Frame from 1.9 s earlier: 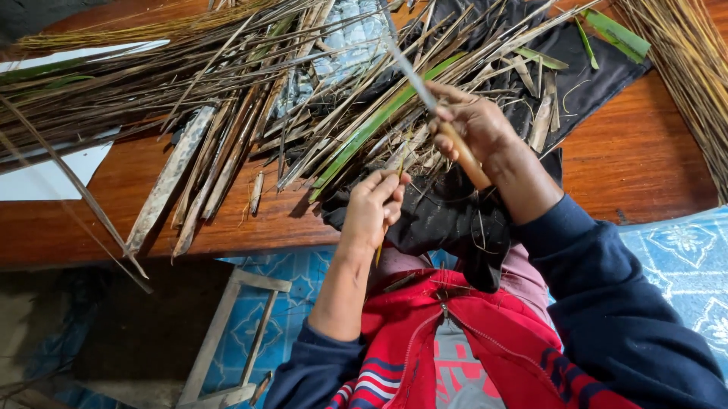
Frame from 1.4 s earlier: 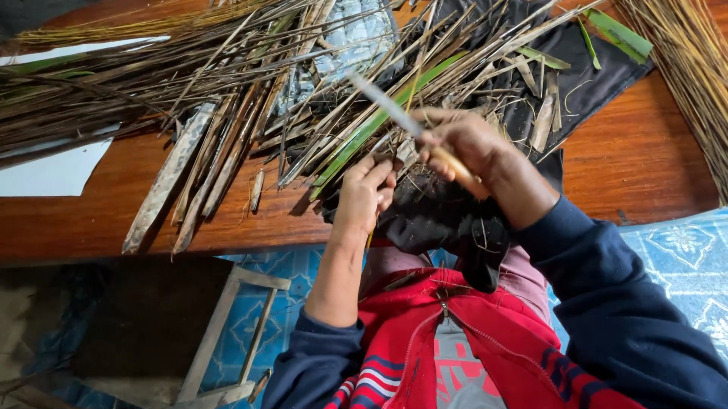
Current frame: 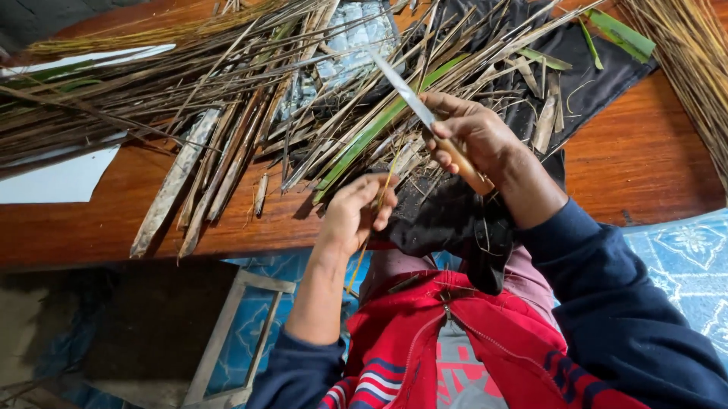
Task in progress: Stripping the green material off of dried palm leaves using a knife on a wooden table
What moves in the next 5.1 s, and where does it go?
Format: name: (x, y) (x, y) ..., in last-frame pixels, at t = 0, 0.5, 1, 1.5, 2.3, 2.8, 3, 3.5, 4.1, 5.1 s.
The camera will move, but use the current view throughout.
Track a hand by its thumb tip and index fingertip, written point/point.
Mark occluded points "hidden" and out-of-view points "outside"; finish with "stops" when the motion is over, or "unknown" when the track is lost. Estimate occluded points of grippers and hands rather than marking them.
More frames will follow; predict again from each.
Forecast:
knife with wooden handle: (429, 122) (411, 145) (442, 100) (419, 140) (424, 130) (406, 154) (408, 146) (432, 123) stops
thin yellow palm leaf midrib: (390, 174) (393, 146) (389, 182) (395, 160) (392, 159) (392, 158) (394, 159) (388, 164) (378, 180) (392, 161)
left hand: (378, 183)/(394, 179) (380, 167)/(384, 167) (370, 212)/(380, 206) (382, 186)/(395, 182) (379, 187)/(391, 186) (381, 185)/(393, 182) (382, 188)/(395, 187) (375, 192)/(381, 188) (365, 207)/(372, 208) (378, 184)/(387, 186)
right hand: (438, 128)/(420, 99) (421, 150)/(401, 126) (448, 106)/(438, 83) (427, 142)/(404, 119) (434, 135)/(415, 107) (422, 161)/(397, 134) (423, 152)/(401, 131) (437, 128)/(419, 98) (438, 127)/(423, 94) (436, 128)/(424, 100)

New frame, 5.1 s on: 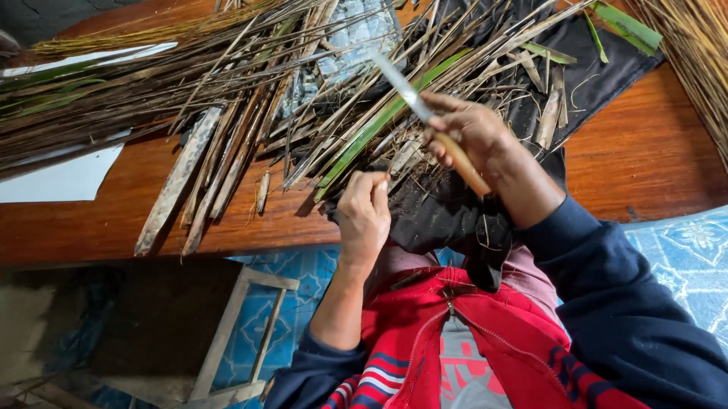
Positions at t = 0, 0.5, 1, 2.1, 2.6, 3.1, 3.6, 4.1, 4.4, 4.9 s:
knife with wooden handle: (429, 120) (459, 84) (391, 163) (394, 156) (391, 173) (435, 90) (392, 181) (395, 169) (426, 111) (410, 124)
thin yellow palm leaf midrib: (392, 158) (328, 189) (372, 146) (376, 150) (373, 151) (384, 173) (375, 160) (376, 156) (366, 178) (383, 142)
left hand: (378, 181)/(387, 183) (307, 226)/(318, 223) (365, 173)/(365, 169) (370, 179)/(378, 179) (365, 182)/(359, 173) (369, 204)/(373, 205) (371, 192)/(374, 192) (368, 199)/(372, 197) (346, 204)/(357, 205) (370, 170)/(374, 166)
right hand: (437, 124)/(425, 96) (459, 88)/(456, 61) (397, 169)/(373, 143) (405, 158)/(380, 141) (396, 178)/(368, 157) (440, 98)/(426, 76) (404, 182)/(374, 168) (406, 172)/(376, 155) (434, 116)/(416, 89) (420, 130)/(402, 103)

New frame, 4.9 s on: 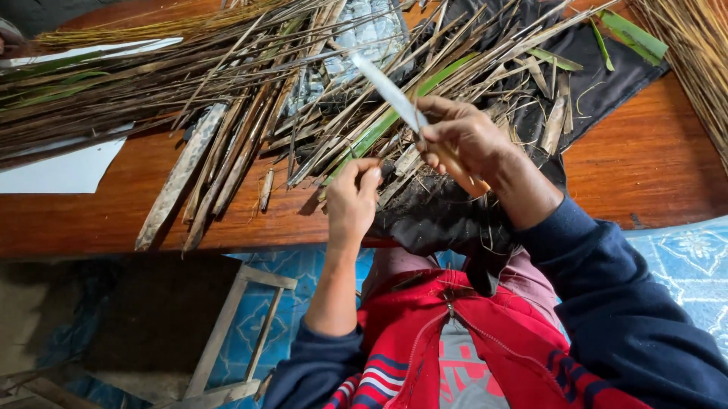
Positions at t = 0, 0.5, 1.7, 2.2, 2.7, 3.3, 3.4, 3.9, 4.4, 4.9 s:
knife with wooden handle: (417, 125) (427, 118) (436, 113) (413, 134) (400, 173) (399, 170) (402, 159) (449, 93) (419, 129) (422, 128)
thin yellow palm leaf midrib: (389, 142) (390, 160) (377, 164) (398, 148) (384, 151) (390, 144) (392, 139) (365, 157) (390, 149) (389, 150)
left hand: (375, 169)/(379, 166) (376, 191)/(382, 187) (361, 193)/(368, 191) (381, 181)/(389, 181) (373, 180)/(378, 180) (381, 179)/(385, 181) (379, 179)/(385, 180) (357, 194)/(362, 191) (378, 181)/(382, 179) (378, 183)/(379, 182)
right hand: (427, 131)/(409, 104) (435, 122)/(419, 93) (442, 115)/(429, 90) (426, 142)/(403, 115) (414, 178)/(377, 151) (411, 173)/(385, 154) (415, 163)/(389, 144) (452, 101)/(447, 66) (429, 138)/(412, 103) (434, 134)/(413, 110)

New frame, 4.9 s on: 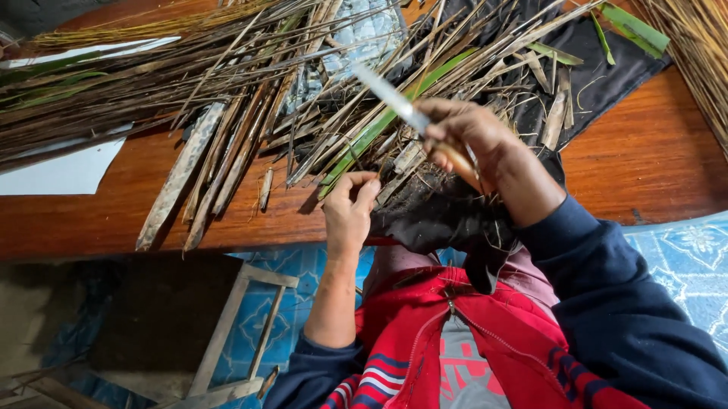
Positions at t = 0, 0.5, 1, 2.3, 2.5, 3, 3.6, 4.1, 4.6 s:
knife with wooden handle: (421, 125) (400, 166) (403, 160) (405, 162) (430, 118) (402, 168) (454, 87) (458, 85) (436, 113)
thin yellow palm leaf midrib: (388, 148) (390, 139) (391, 133) (401, 136) (400, 150) (380, 142) (358, 155) (179, 181) (267, 181)
left hand: (377, 181)/(378, 180) (376, 179)/(387, 179) (376, 176)/(387, 175) (381, 183)/(393, 181) (382, 190)/(394, 191) (382, 180)/(395, 182) (370, 179)/(380, 180) (222, 186)/(215, 168) (294, 161)/(285, 155)
right hand: (433, 131)/(411, 108) (410, 171)/(384, 148) (416, 172)/(390, 137) (415, 169)/(393, 155) (438, 122)/(419, 105) (412, 174)/(380, 147) (455, 90)/(439, 70) (458, 88)/(443, 68) (441, 119)/(416, 97)

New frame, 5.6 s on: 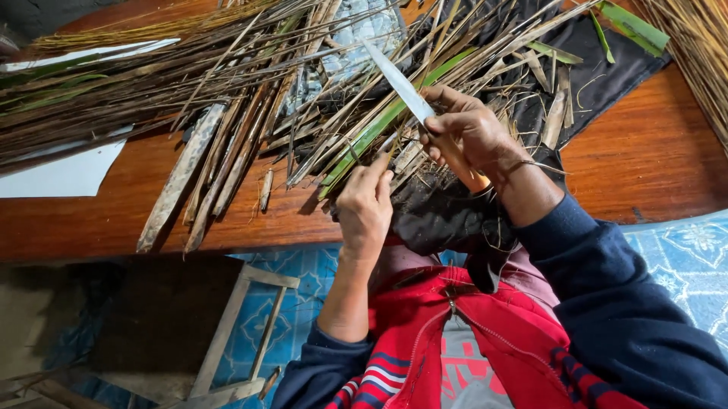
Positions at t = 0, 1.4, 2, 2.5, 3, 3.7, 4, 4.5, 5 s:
knife with wooden handle: (425, 117) (457, 86) (414, 142) (459, 80) (404, 166) (400, 179) (419, 125) (404, 160) (402, 172)
thin yellow palm leaf midrib: (400, 134) (384, 141) (403, 115) (416, 141) (402, 106) (394, 115) (406, 109) (408, 102) (404, 112)
left hand: (390, 171)/(388, 155) (358, 219)/(368, 213) (388, 185)/(391, 183) (388, 224)/(392, 221) (384, 183)/(380, 183) (383, 187)/(387, 183) (386, 191)/(391, 187) (386, 191)/(389, 189) (382, 197)/(386, 194)
right hand: (432, 122)/(419, 95) (460, 89)/(449, 72) (421, 145)/(401, 126) (462, 83)/(456, 62) (413, 165)/(388, 150) (407, 180)/(376, 160) (429, 131)/(410, 104) (413, 164)/(388, 143) (406, 175)/(381, 160)

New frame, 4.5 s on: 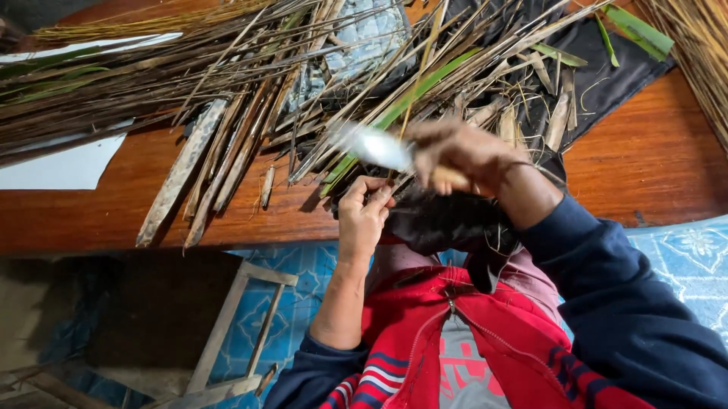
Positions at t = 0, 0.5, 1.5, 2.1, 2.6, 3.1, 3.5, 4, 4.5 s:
knife with wooden handle: (407, 158) (406, 170) (417, 131) (425, 123) (405, 152) (436, 112) (405, 153) (418, 131) (410, 145)
thin yellow palm leaf midrib: (413, 100) (409, 110) (409, 108) (415, 110) (401, 105) (422, 112) (405, 101) (413, 98) (408, 96)
right hand: (417, 162)/(392, 141) (409, 173)/(385, 158) (425, 134)/(406, 112) (433, 129)/(413, 112) (413, 153)/(392, 136) (438, 112)/(426, 95) (413, 153)/(392, 143) (423, 130)/(407, 117) (416, 149)/(398, 136)

